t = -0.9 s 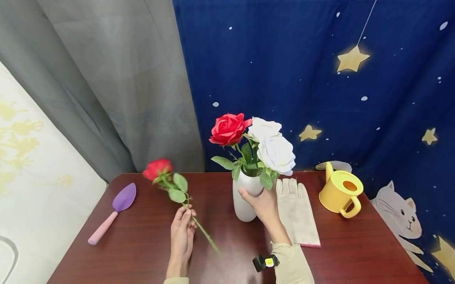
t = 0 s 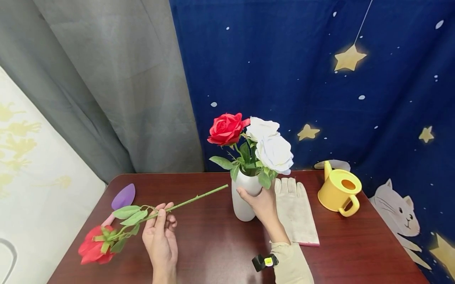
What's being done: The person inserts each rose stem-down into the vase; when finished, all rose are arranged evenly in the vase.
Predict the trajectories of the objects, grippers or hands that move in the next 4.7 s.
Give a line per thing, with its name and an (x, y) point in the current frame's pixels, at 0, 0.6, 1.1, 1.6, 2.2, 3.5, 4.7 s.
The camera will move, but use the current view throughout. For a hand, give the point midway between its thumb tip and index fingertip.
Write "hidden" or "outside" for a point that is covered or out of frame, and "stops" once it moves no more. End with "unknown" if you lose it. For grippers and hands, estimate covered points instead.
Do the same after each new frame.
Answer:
red rose with long stem: (104, 242) (91, 227) (89, 204) (85, 189) (109, 173) (188, 146) (195, 138)
left hand: (159, 208) (170, 192) (184, 179) (192, 169) (205, 166) (237, 168) (231, 158)

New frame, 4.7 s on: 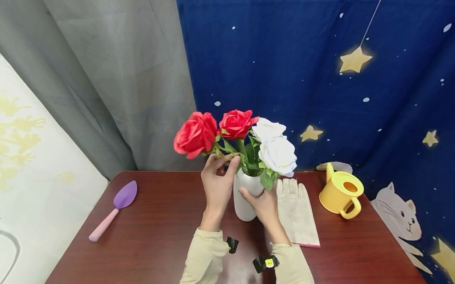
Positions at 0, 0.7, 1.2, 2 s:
red rose with long stem: (199, 136) (230, 142) (225, 141) (231, 146)
left hand: (234, 157) (246, 168) (237, 164) (234, 173)

